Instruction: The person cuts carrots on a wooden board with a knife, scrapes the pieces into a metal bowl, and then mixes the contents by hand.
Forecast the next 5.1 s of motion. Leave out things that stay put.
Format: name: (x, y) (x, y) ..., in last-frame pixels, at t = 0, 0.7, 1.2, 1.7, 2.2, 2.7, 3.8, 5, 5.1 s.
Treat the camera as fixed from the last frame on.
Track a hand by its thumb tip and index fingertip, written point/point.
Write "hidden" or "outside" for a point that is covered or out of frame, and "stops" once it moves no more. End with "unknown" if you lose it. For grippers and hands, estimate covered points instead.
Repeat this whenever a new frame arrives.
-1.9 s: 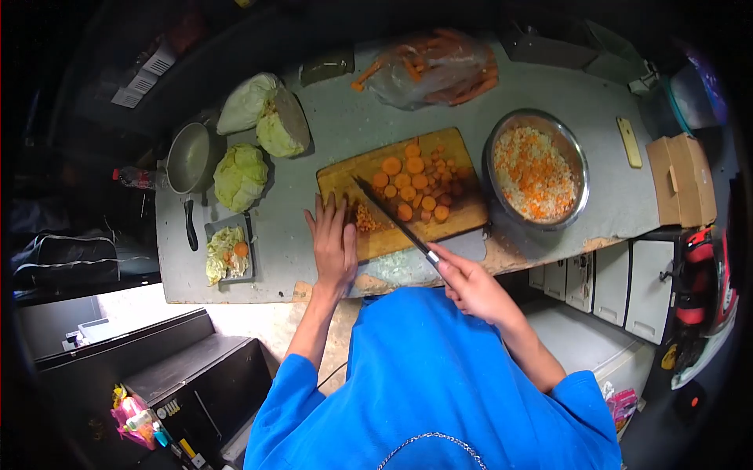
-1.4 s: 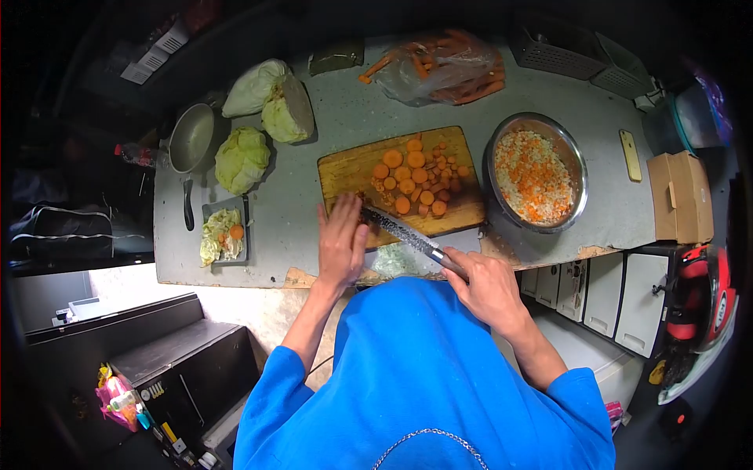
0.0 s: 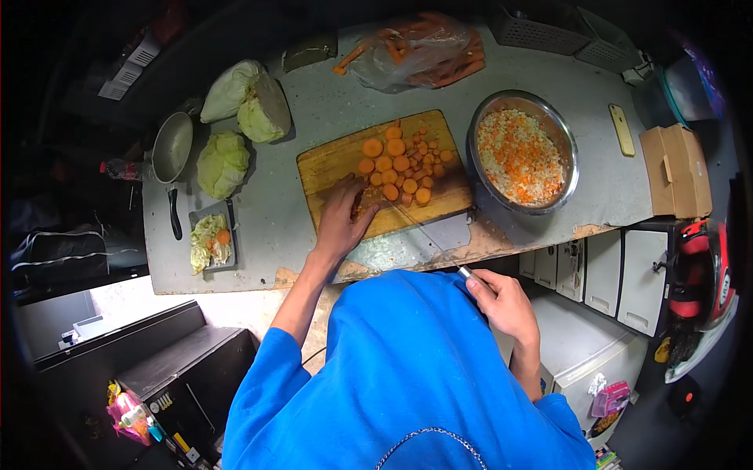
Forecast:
kitchen knife: (433, 242) (442, 238) (433, 203) (401, 204) (387, 218) (383, 228) (384, 228) (386, 221) (386, 220)
pile of diced carrot: (366, 204) (368, 196) (363, 198) (357, 200) (350, 201) stops
left hand: (377, 209)/(364, 183) (379, 194)/(372, 175) (379, 201)/(375, 193) (364, 215)/(351, 192) (349, 214)/(337, 200) (344, 213)/(341, 208) (342, 216)/(337, 212) (343, 212)/(340, 206) (341, 212)/(338, 205)
right hand: (467, 283)/(469, 276) (477, 277)/(479, 272) (462, 250)/(465, 245) (430, 240)/(431, 231) (420, 249)/(421, 240) (416, 256)/(419, 252) (420, 253)/(430, 256) (419, 244)/(431, 245) (420, 244)/(432, 246)

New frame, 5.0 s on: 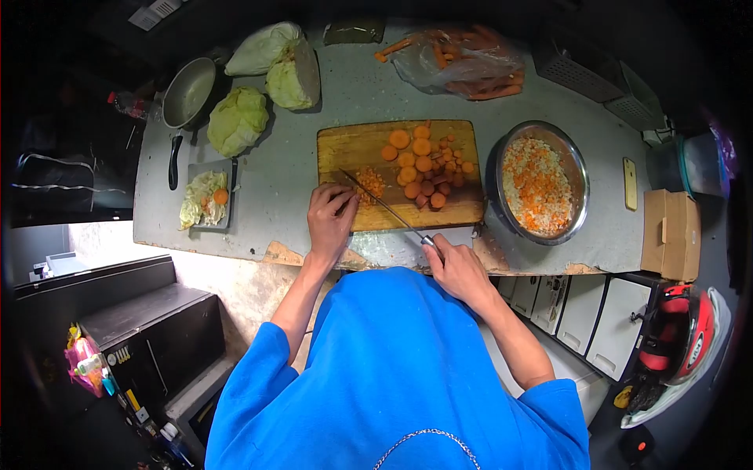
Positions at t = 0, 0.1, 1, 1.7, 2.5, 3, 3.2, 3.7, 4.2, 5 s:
kitchen knife: (398, 217) (398, 216) (404, 207) (410, 219) (424, 229) (424, 227) (431, 206) (428, 200) (430, 164) (427, 168)
pile of diced carrot: (369, 186) (369, 186) (369, 186) (369, 186) (375, 188) (378, 189) (375, 188) (375, 188) (380, 188) (348, 190)
left hand: (356, 198)/(354, 192) (354, 198)/(353, 190) (348, 196)/(345, 176) (345, 249)/(341, 245) (372, 207)/(387, 186) (364, 194)/(371, 169) (351, 187)/(344, 160) (384, 193)/(360, 154) (382, 201)/(377, 169) (328, 175)/(338, 163)
right hand: (426, 247)/(436, 251) (427, 248)/(436, 252) (431, 245)/(438, 253) (438, 246)/(437, 267) (447, 252)/(437, 275) (446, 250)/(437, 276) (446, 246)/(446, 252) (449, 247)/(455, 231) (447, 205)/(452, 184) (360, 201)/(353, 180)

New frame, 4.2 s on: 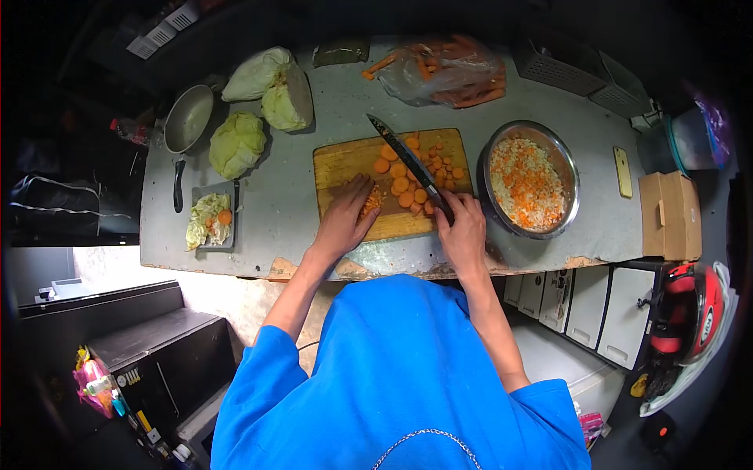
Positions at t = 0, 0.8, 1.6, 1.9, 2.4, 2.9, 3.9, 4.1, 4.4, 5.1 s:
pile of diced carrot: (374, 199) (344, 203) (380, 167) (528, 160) (526, 177) hidden hidden hidden hidden hidden
left hand: (378, 211)/(371, 182) (325, 190)/(334, 178) (359, 197)/(356, 184) (365, 199)/(364, 186) (351, 197)/(355, 186) (342, 196)/(350, 184) (339, 190)/(345, 182) (337, 191)/(344, 183) (364, 199)/(364, 189) (359, 200)/(360, 194)
right hand: (440, 210)/(443, 189) (357, 213)/(349, 194) (385, 175)/(383, 167) (529, 158)/(525, 155) (527, 171)/(522, 165) (372, 226)/(376, 197) (385, 214)/(376, 202) (402, 186)/(396, 175) (538, 168)/(536, 160) (543, 177)/(539, 169)

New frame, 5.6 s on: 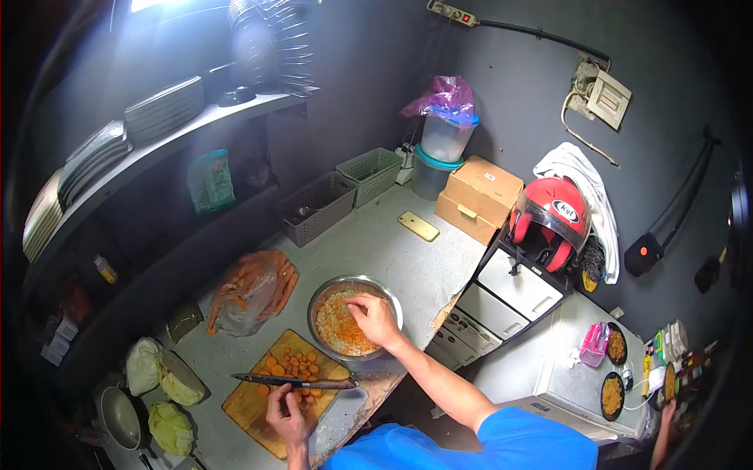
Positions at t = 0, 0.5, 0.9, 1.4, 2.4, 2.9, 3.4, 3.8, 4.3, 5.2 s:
left hand: (288, 394)/(288, 387) (365, 333)/(357, 302) (353, 326)/(345, 301) (344, 323)/(333, 298) (278, 426)/(275, 419) (274, 422)/(274, 415) (272, 401)/(274, 395) (324, 344)/(326, 337) (343, 309)/(341, 305) (340, 305)/(339, 299)
right hand: (350, 307)/(346, 305) (364, 299)/(345, 299) (383, 287)/(360, 279) (363, 299)/(338, 292) (291, 428)/(277, 407) (302, 428)/(287, 422) (314, 355)/(308, 347) (366, 300)/(357, 296) (354, 297)/(350, 295) (311, 219)/(307, 214)

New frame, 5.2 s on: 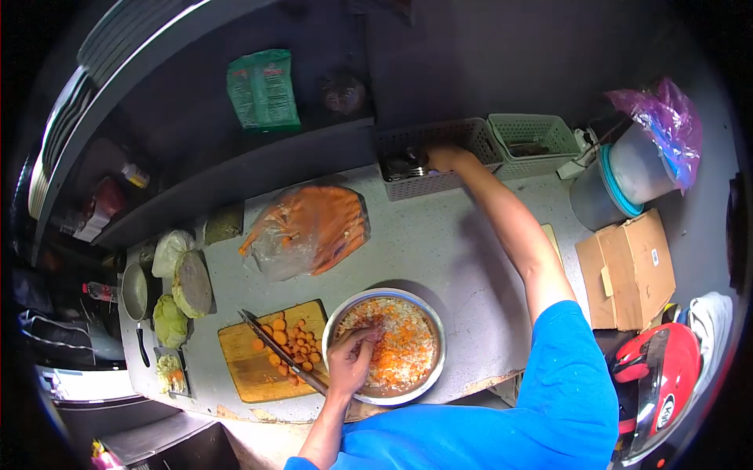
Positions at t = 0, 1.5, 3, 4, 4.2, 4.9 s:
kitchen knife: (286, 357) (286, 357) (278, 352) (281, 352) (286, 363) (299, 381)
metal spoon: hidden (228, 442) outside hidden hidden hidden
left hand: (369, 338)/(374, 329) (250, 438)/(262, 431) outside (221, 424)/(215, 415) (269, 388)/(261, 372) (272, 383)/(275, 376)
right hand: (422, 170)/(421, 160) (250, 442)/(244, 429) (299, 394)/(295, 378) (300, 400)/(296, 383) (312, 411)/(310, 395) (327, 433)/(324, 416)

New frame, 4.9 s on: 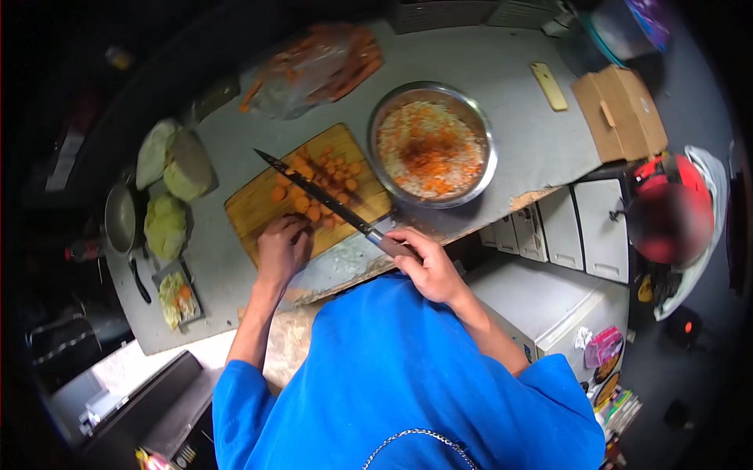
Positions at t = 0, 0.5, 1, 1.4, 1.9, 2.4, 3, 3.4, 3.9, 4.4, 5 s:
kitchen knife: (341, 211) (470, 153) (342, 193) (410, 167) (511, 167) (505, 160) (488, 146) (491, 147) (470, 157) (352, 190) (268, 274)
round carrot slice: hidden hidden hidden hidden hidden hidden hidden hidden hidden (271, 242) (263, 260)
left hand: (305, 234)/(307, 222) (396, 153)/(400, 141) (309, 244)/(304, 231) (339, 213)/(340, 206) (447, 170)/(435, 135) (425, 136)/(435, 121) (426, 160)/(432, 143) (426, 158)/(447, 125) (300, 195)/(298, 178) (280, 240)/(273, 228) (210, 243)/(205, 234)
right hand: (397, 259)/(387, 238) (490, 235)/(485, 203) (412, 244)/(400, 222) (450, 236)/(439, 212) (504, 241)/(499, 219) (503, 230)/(498, 207) (493, 203)/(487, 196) (504, 202)/(497, 192) (493, 206)/(481, 199) (406, 233)/(404, 219) (330, 275)/(343, 289)

